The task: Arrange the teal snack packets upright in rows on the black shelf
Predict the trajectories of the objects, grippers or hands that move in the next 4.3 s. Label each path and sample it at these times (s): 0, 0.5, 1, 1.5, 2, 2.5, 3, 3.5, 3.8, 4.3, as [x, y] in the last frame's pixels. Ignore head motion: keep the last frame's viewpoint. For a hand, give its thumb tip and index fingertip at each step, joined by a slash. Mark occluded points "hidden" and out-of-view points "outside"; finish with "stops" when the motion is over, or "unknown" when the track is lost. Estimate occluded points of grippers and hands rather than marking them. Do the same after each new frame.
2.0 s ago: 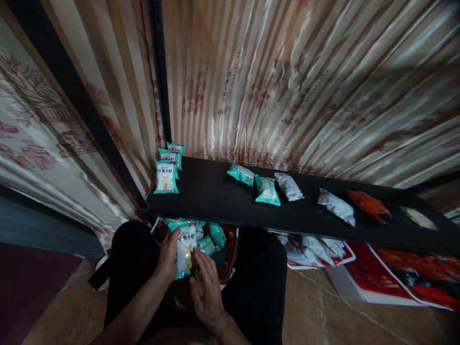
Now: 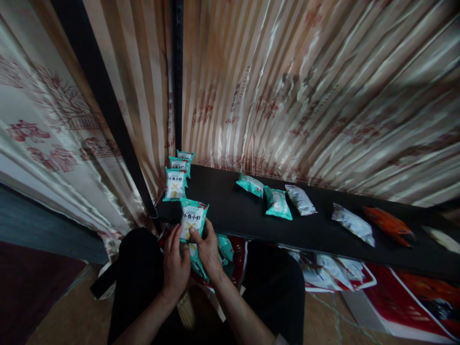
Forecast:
teal snack packet: [192, 220] [184, 205] [174, 195] [171, 195] [171, 193] [172, 192] [171, 192] [170, 194] stops
left hand: [183, 245]/[182, 227] [178, 234]/[176, 215] [172, 226]/[171, 207] [171, 223]/[169, 205] [171, 221]/[169, 202] [173, 221]/[169, 203] [172, 221]/[168, 202] [175, 223]/[168, 203] [176, 224]/[168, 204] [190, 249]/[197, 236]
right hand: [193, 228]/[199, 216] [184, 213]/[189, 203] [176, 203]/[181, 192] [172, 202]/[179, 193] [173, 201]/[179, 192] [174, 202]/[182, 192] [174, 202]/[182, 192] [175, 205]/[184, 194] [182, 209]/[188, 199] [201, 231]/[196, 228]

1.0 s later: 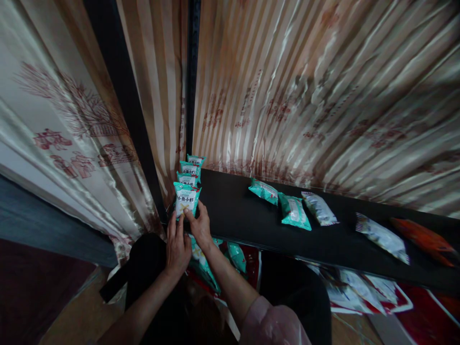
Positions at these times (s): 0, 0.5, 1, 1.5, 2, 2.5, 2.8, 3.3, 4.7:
left hand: [184, 234]/[183, 214] [183, 231]/[180, 212] [183, 229]/[180, 209] [184, 228]/[180, 209] [184, 229]/[180, 209] [186, 230]/[180, 210] [187, 231]/[180, 211] [202, 259]/[209, 245] [223, 259]/[221, 257]
right hand: [188, 210]/[193, 198] [184, 208]/[190, 199] [184, 207]/[190, 198] [185, 209]/[193, 198] [186, 208]/[193, 198] [187, 211]/[195, 201] [194, 216]/[200, 205] [214, 241]/[208, 236] [239, 280]/[232, 262]

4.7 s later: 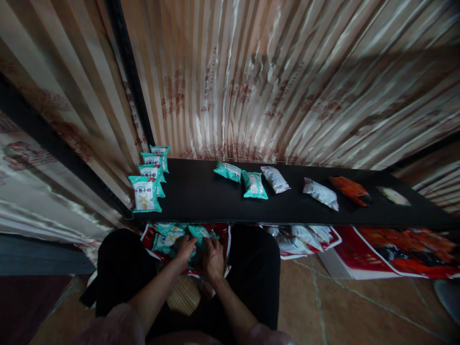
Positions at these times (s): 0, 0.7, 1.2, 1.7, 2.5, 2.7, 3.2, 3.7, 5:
teal snack packet: [199, 236] [194, 241] [187, 246] [184, 254] [184, 253] [188, 253] [191, 250] [195, 246] [196, 242]
left hand: [195, 238]/[195, 237] [188, 233]/[186, 234] unknown
right hand: [210, 253]/[204, 239] [200, 268]/[193, 249] [193, 272]/[186, 258] [197, 263]/[191, 255] [196, 257]/[194, 248] [195, 255]/[193, 245] [197, 252]/[197, 241] [198, 249]/[201, 238] [196, 255]/[202, 238]

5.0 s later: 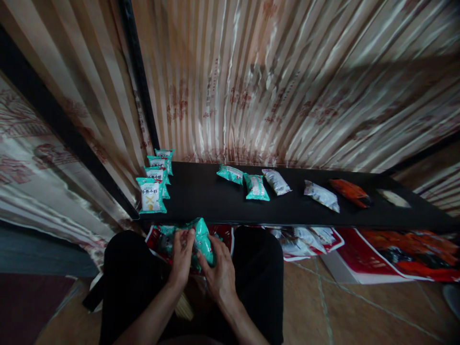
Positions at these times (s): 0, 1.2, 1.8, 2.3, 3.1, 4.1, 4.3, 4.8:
teal snack packet: [202, 241] [194, 236] [193, 244] [198, 229] [202, 190] [189, 165] [190, 163] [187, 159]
left hand: [193, 230]/[190, 233] [193, 230]/[192, 229] [189, 222]/[191, 223] [195, 210]/[198, 213] [202, 190]/[199, 190] [188, 174]/[184, 168] stops
right hand: [202, 253]/[207, 237] [195, 270]/[192, 246] [200, 248]/[204, 235] [201, 235]/[199, 227] [201, 197]/[203, 195] [191, 174]/[191, 172] [191, 172]/[191, 169] [188, 168]/[189, 166]

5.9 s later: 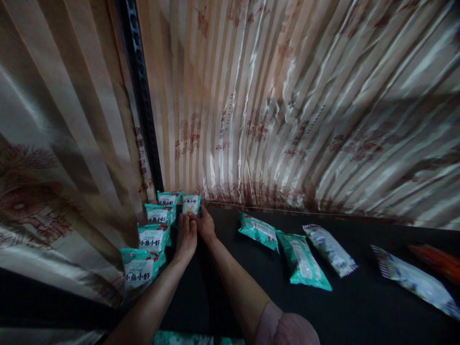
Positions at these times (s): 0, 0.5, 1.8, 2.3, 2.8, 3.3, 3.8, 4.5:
teal snack packet: [259, 232] [259, 232] [259, 232] [259, 232] [259, 232] [240, 236] [221, 266] [221, 280]
left hand: [192, 222]/[186, 215] [191, 221]/[187, 215] [191, 224]/[191, 215] [192, 225]/[188, 216] [205, 239]/[201, 228] [224, 271]/[223, 259] [216, 279]/[210, 263] [217, 287]/[207, 268]
right hand: [191, 214]/[197, 207] [192, 215]/[194, 212] [191, 214]/[196, 209] [199, 220]/[203, 213] [244, 220]/[244, 209] [242, 233]/[246, 232] [228, 270]/[232, 260] [230, 294]/[233, 272]

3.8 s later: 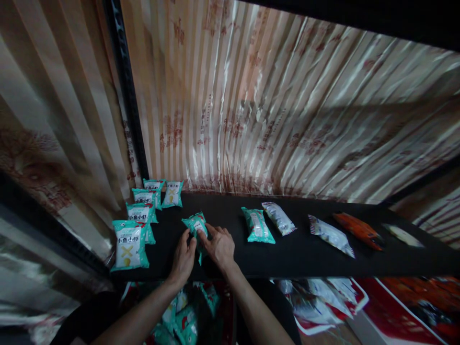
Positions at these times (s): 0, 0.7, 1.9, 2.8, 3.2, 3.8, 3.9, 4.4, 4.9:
teal snack packet: [197, 230] [197, 239] [201, 234] [191, 239] [190, 236] [188, 239] [188, 240] [191, 241] [192, 238]
left hand: [193, 238]/[189, 230] [193, 243]/[186, 234] [190, 240]/[189, 234] [186, 235]/[190, 236] [192, 239]/[191, 233] [185, 233]/[187, 231] [186, 234]/[188, 232] [188, 235]/[191, 233] [185, 234]/[179, 227]
right hand: [202, 230]/[206, 226] [202, 245]/[206, 234] [202, 243]/[206, 231] [197, 244]/[198, 233] [197, 244]/[193, 235] [198, 240]/[201, 233] [197, 239]/[197, 233] [197, 238]/[196, 234] [196, 235]/[199, 232]

